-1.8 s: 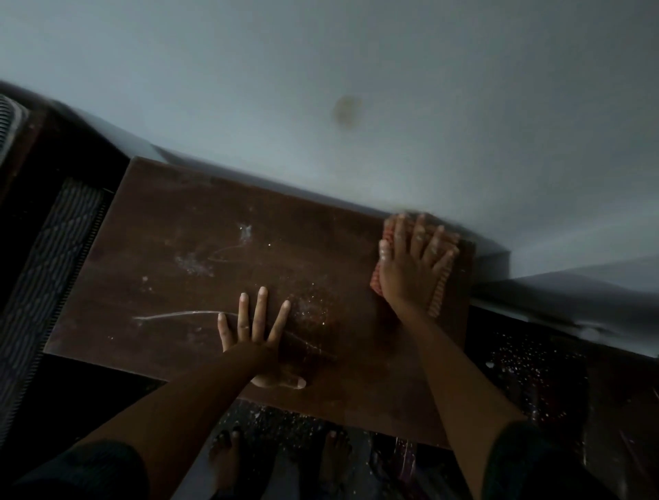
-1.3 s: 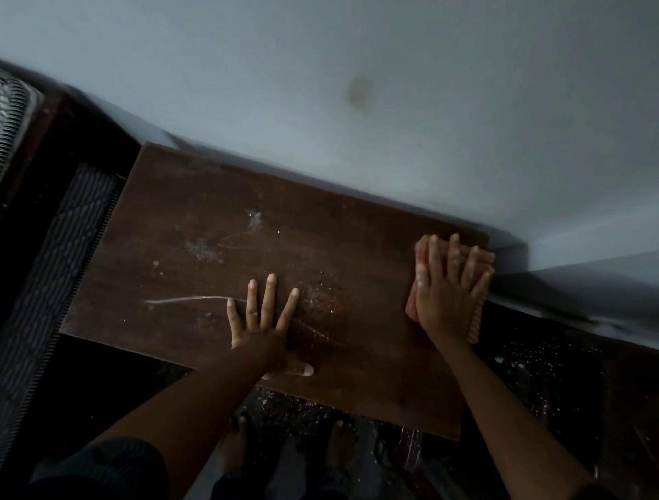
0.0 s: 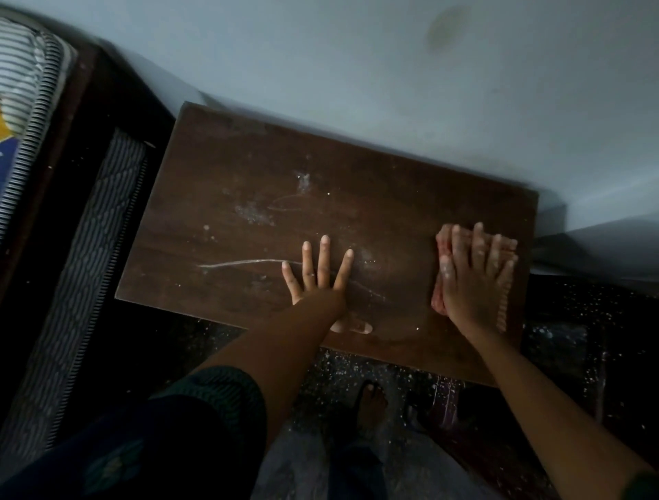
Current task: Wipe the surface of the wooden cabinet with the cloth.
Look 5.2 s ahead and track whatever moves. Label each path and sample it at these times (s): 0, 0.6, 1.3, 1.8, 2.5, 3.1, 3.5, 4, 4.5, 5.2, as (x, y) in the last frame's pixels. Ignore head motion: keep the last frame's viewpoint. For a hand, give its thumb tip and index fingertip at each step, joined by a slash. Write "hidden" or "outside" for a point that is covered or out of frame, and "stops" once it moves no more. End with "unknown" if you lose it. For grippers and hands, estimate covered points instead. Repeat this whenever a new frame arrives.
red checkered cloth: (475, 276) (469, 296) (342, 285) (412, 270) (397, 265) (402, 270) (318, 196) (393, 213) (263, 216) (234, 186)
left hand: (373, 327)/(347, 246) (225, 266)/(197, 223) (210, 264)/(169, 218) (211, 264)/(170, 219) (212, 263)/(170, 218) (211, 264)/(170, 219) (210, 262)/(168, 218) (210, 261)/(169, 218) (211, 262)/(174, 219) (211, 261)/(174, 219)
right hand: (447, 257)/(459, 229) (439, 280)/(447, 251) (307, 266)/(323, 236) (385, 245)/(409, 223) (371, 241)/(392, 217) (373, 258)/(384, 228) (283, 183)/(298, 154) (367, 195)/(390, 174) (233, 230)/(224, 198) (202, 203)/(191, 172)

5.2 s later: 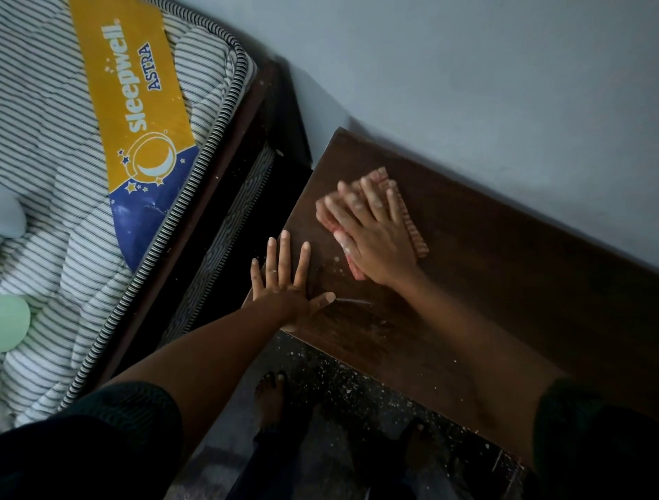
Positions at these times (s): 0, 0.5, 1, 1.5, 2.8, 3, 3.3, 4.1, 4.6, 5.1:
red checkered cloth: (372, 223) (368, 172) (381, 189) (415, 214) (351, 233) (397, 259) (486, 304) (412, 357) (486, 387) (354, 309)
left hand: (335, 293)/(305, 241) (335, 294)/(305, 242) (334, 294)/(304, 243) (335, 295)/(306, 241) (332, 337)/(306, 242) (334, 338)/(304, 242) (335, 340)/(305, 243) (335, 341)/(306, 243) (334, 339)/(304, 241) (312, 310)/(294, 239)
right hand: (338, 233)/(332, 199) (334, 169)/(337, 137) (347, 194)/(341, 160) (383, 228)/(373, 194) (319, 242)/(311, 206) (366, 269)/(356, 234) (452, 301)/(455, 265) (380, 330)/(414, 305) (461, 361)/(489, 334) (319, 290)/(343, 259)

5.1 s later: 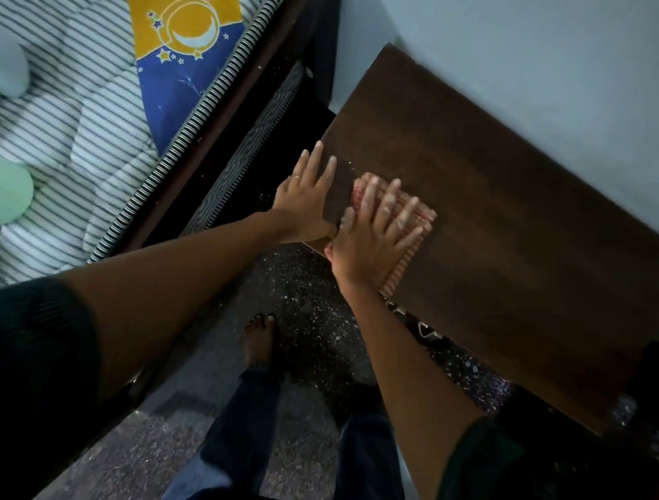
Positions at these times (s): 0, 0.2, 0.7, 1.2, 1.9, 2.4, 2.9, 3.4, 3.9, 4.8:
red checkered cloth: (382, 233) (387, 235) (376, 200) (317, 207) (391, 271) (569, 393) (606, 395) (653, 284) outside (525, 196)
left hand: (340, 229)/(329, 153) (291, 185)/(286, 167) (271, 162)/(296, 186) (251, 148)/(276, 176) (355, 201)/(350, 176) (464, 283)/(453, 255) (475, 283)/(466, 258) (468, 281)/(465, 257) (464, 280)/(468, 255) (428, 263)/(442, 238)
right hand: (350, 209)/(377, 182) (357, 217)/(377, 189) (344, 178)/(369, 148) (279, 202)/(289, 166) (368, 293)/(348, 258) (522, 397)/(536, 359) (576, 373)/(590, 344) (640, 264)/outside (651, 260)/outside (499, 173)/(530, 151)

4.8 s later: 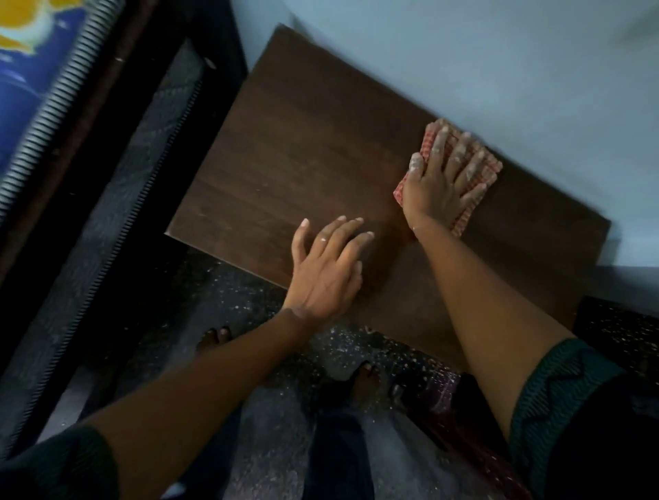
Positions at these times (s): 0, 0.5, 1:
red checkered cloth: (448, 177) (258, 137) (318, 279)
left hand: (353, 261)/(364, 232) (144, 196)/(152, 174) (237, 258)/(236, 225)
right hand: (419, 156)/(447, 131) (210, 135)/(217, 96) (279, 303)/(284, 257)

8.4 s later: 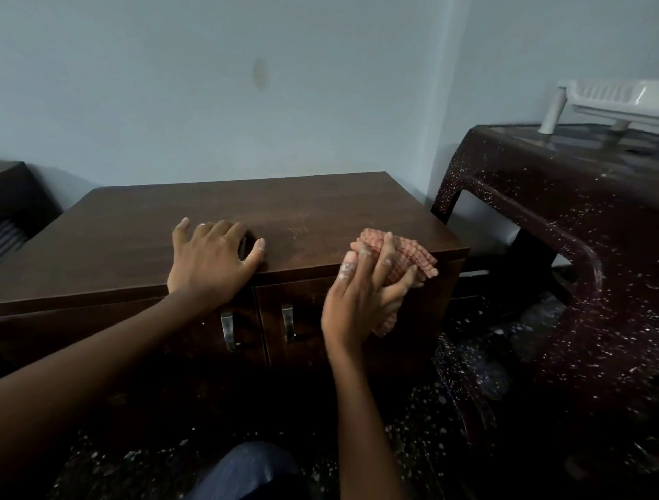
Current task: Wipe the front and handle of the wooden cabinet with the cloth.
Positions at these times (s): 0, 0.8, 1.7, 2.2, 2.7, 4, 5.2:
red checkered cloth: (394, 270) (458, 264) (475, 231) (440, 258) (407, 283) (327, 319) (311, 364)
right hand: (355, 250)/(356, 245) (455, 276)/(494, 249) (481, 249)/(482, 211) unknown

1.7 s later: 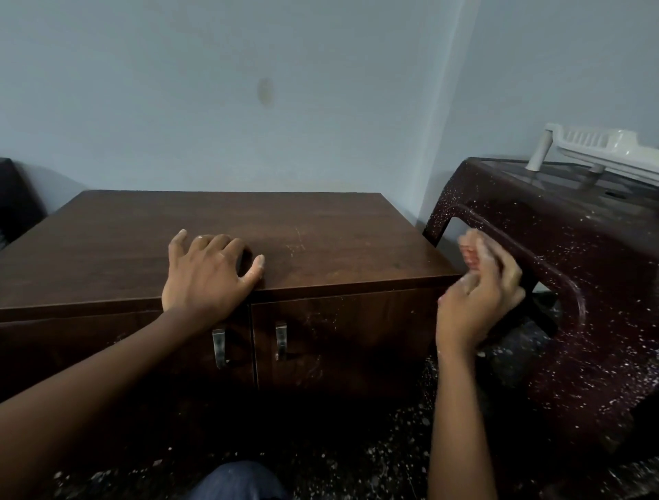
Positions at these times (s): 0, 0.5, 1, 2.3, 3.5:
red checkered cloth: (468, 260) (433, 284) (400, 307) (319, 338) (298, 383)

